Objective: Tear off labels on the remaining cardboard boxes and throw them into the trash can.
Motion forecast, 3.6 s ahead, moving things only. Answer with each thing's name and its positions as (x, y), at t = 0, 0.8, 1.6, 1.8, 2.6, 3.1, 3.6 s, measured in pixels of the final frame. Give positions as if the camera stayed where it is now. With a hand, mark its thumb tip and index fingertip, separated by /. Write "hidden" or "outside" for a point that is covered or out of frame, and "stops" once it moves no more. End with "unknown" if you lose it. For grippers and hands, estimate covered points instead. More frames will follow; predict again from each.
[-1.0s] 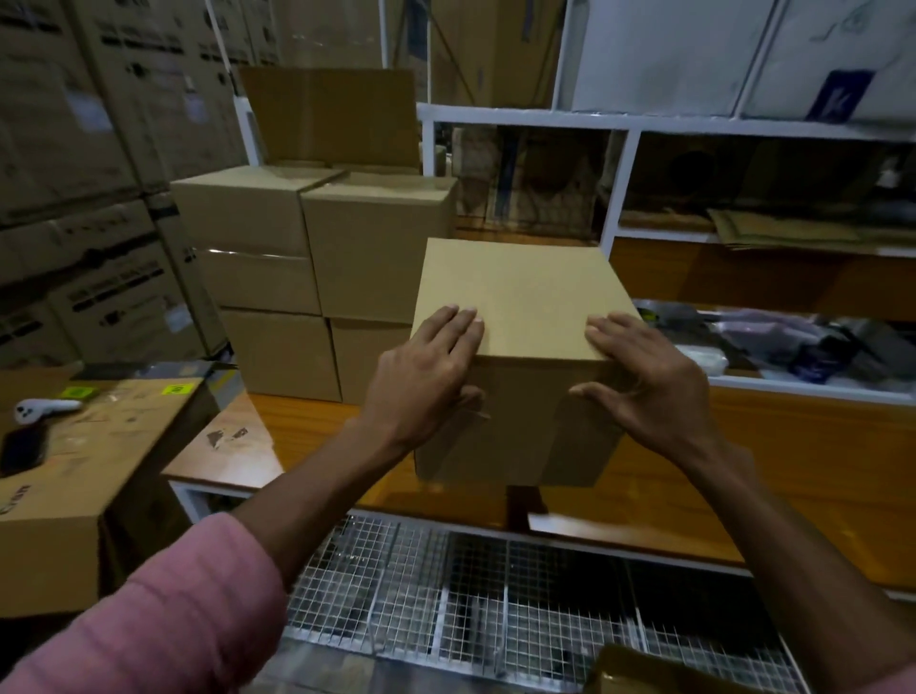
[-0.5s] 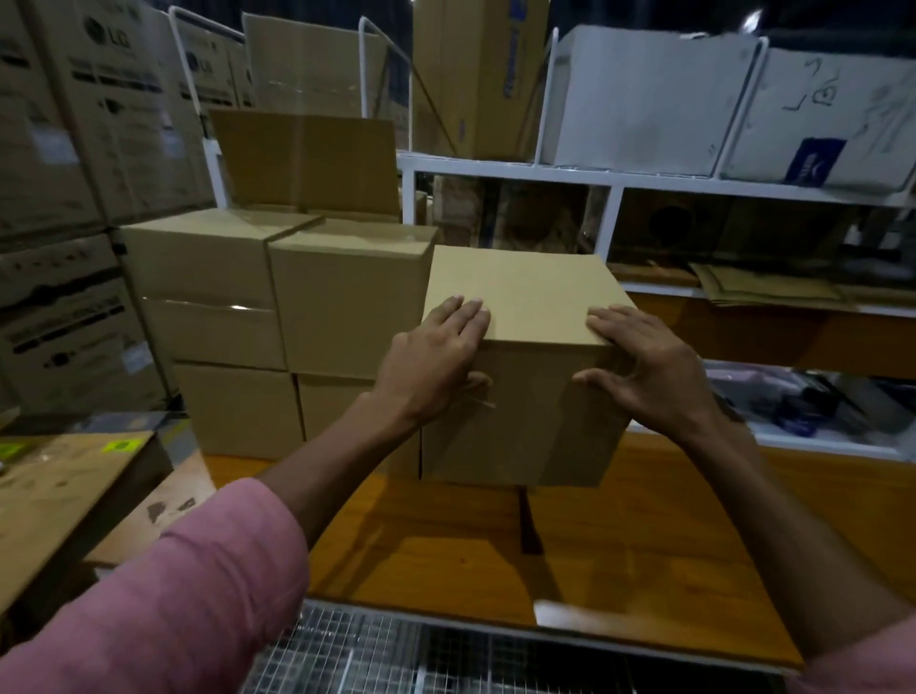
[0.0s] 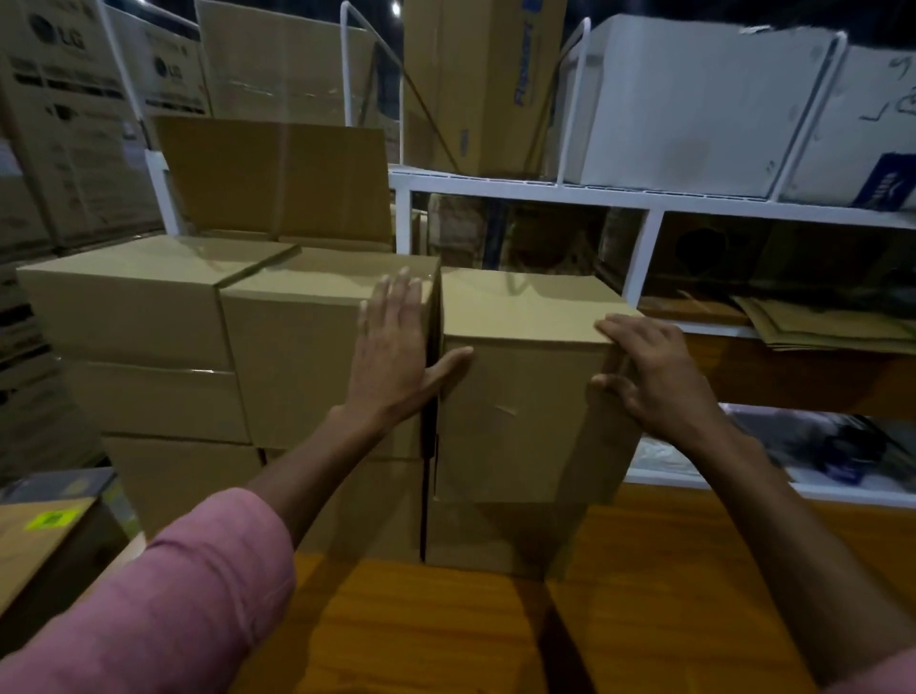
plain brown cardboard box: (534, 384) (512, 361) stops
left hand: (473, 346)/(416, 278) (429, 356)/(400, 295) (428, 365)/(425, 288) (410, 368)/(404, 287) (196, 366)/(159, 262) (221, 369)/(193, 278) (224, 369)/(193, 277)
right hand: (597, 379)/(603, 319) (557, 355)/(567, 299) (527, 341)/(555, 303) (480, 345)/(500, 309) (335, 324)/(377, 290) (355, 329)/(395, 289) (360, 332)/(397, 290)

